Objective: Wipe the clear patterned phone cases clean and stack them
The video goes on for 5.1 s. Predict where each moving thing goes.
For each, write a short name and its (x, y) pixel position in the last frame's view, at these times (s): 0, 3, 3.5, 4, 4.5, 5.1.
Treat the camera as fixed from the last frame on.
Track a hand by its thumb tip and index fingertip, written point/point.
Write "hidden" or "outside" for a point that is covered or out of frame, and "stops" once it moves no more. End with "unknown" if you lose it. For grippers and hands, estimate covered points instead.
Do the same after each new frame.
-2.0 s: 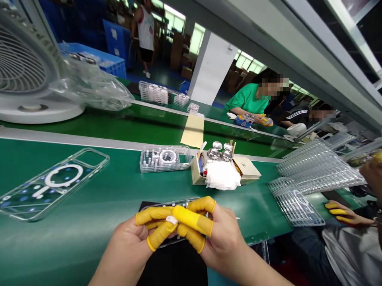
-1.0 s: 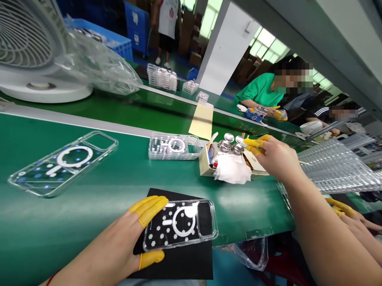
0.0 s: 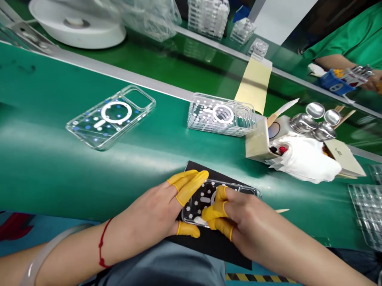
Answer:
clear flower-patterned phone case: (220, 206) (239, 230) stops
white wiping cloth: (200, 219) hidden (267, 196) (267, 212) (260, 222) (250, 219)
thin pointed wooden stick: (281, 211) (357, 119) outside hidden hidden hidden
right hand: (218, 219)/(217, 232) (327, 115)/(332, 112) (282, 235)/(247, 183) (280, 213)/(266, 194) (279, 212)/(261, 194) (274, 208)/(256, 209)

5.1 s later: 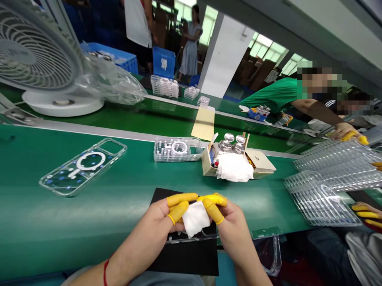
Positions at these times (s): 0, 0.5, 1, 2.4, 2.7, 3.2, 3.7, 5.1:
white wiping cloth: (196, 218) (194, 206) (200, 208) (201, 193) (194, 206) (192, 196) (189, 209) (189, 215)
left hand: (194, 212)/(199, 197) (192, 205)/(195, 188) (179, 211)/(188, 185) unknown
right hand: (203, 202)/(202, 210) (194, 219)/(196, 206) (221, 192)/(221, 184) (227, 193)/(220, 180) (220, 199)/(216, 186) (211, 208)/(206, 199) (210, 197)/(205, 201) (190, 207)/(188, 199)

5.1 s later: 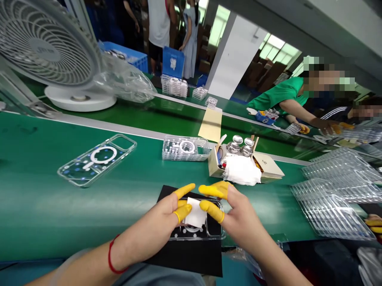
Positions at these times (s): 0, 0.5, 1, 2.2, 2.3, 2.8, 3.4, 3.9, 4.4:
clear flower-patterned phone case: (194, 223) (194, 223) (194, 223) (188, 221) stops
white wiping cloth: (196, 213) (199, 219) (202, 193) (164, 226) (174, 235) (183, 206) (200, 234) (202, 228) (200, 228)
left hand: (201, 206)/(194, 189) (204, 211)/(211, 213) (186, 216)/(192, 189) (170, 255)/(171, 195) (170, 255)/(171, 195) (169, 253)/(172, 197) (170, 247)/(175, 203) (169, 241)/(174, 196) (169, 240)/(172, 195)
right hand: (197, 206)/(196, 198) (202, 207)/(196, 205) (222, 191)/(209, 185) (186, 225)/(172, 224) (188, 226)/(173, 227) (196, 209)/(183, 207) (211, 236)/(195, 237) (216, 220)/(212, 233) (210, 216)/(211, 231)

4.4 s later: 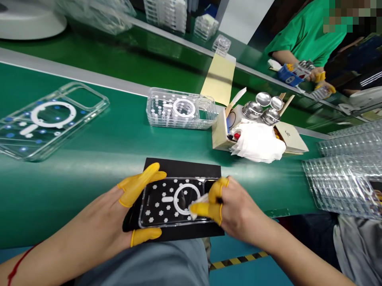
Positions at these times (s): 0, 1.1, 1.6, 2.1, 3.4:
clear flower-patterned phone case: (181, 202) (176, 200) (172, 198) (177, 198) (227, 213)
white wiping cloth: (196, 208) (153, 221) (164, 179) (140, 193) (214, 209)
left hand: (159, 221)/(160, 173) (158, 226)/(152, 168) (156, 231)/(149, 168) (157, 228)/(147, 168) (192, 248)/(183, 172)
right hand: (210, 197)/(209, 211) (182, 208)/(165, 200) (180, 195)/(162, 190) (160, 202)/(142, 194) (226, 209)/(216, 213)

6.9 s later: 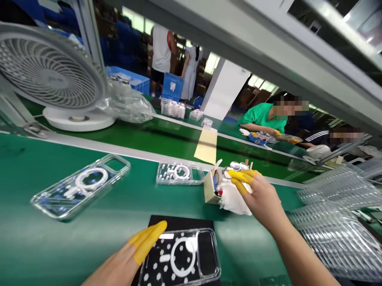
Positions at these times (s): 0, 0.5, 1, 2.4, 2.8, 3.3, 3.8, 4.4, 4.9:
clear flower-patterned phone case: (180, 257) (178, 257) (179, 258) (183, 255) (187, 239) (182, 254) stops
white wiping cloth: (227, 174) (179, 240) (151, 248) (205, 275) (234, 226) (182, 237) (153, 272) (186, 285) outside
left hand: (154, 285)/(162, 225) outside/(166, 227) outside/(161, 221) (159, 284)/(166, 227) (169, 236)/(171, 210) outside/(164, 226) outside/(160, 223) outside/(168, 228) outside/(169, 226)
right hand: (234, 182)/(228, 179) (188, 255)/(172, 249) (160, 258)/(149, 260) (216, 276)/(203, 281) (239, 229)/(237, 214) (191, 260)/(175, 255) (167, 269)/(151, 265) (208, 285)/(188, 274) outside

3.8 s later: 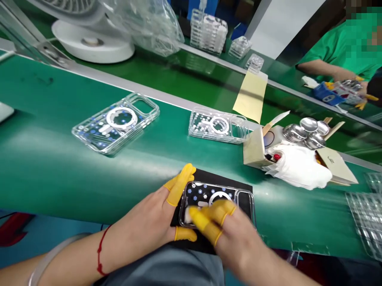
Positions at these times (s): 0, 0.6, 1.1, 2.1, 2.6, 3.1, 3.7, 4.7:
clear flower-patterned phone case: (217, 207) (216, 206) (217, 206) (192, 205) (149, 145) (122, 120) (115, 115) (115, 115)
clear flower-patterned phone case: (219, 125) (219, 125) (219, 125) (219, 125) (219, 125) (219, 125) (221, 123) (213, 209)
white wiping cloth: (189, 214) (222, 232) (228, 237) (241, 184) (241, 185) (249, 186) (259, 188) (222, 196)
left hand: (189, 227)/(195, 175) (197, 225)/(203, 180) (199, 226)/(203, 179) (173, 229)/(176, 176) (134, 169)/(115, 124) (120, 136)/(95, 106) (202, 138)/(210, 101) (191, 231)/(196, 177)
right hand: (203, 216)/(186, 207) (248, 241)/(223, 222) (255, 256)/(226, 237) (244, 189)/(244, 181) (244, 191)/(244, 183) unknown

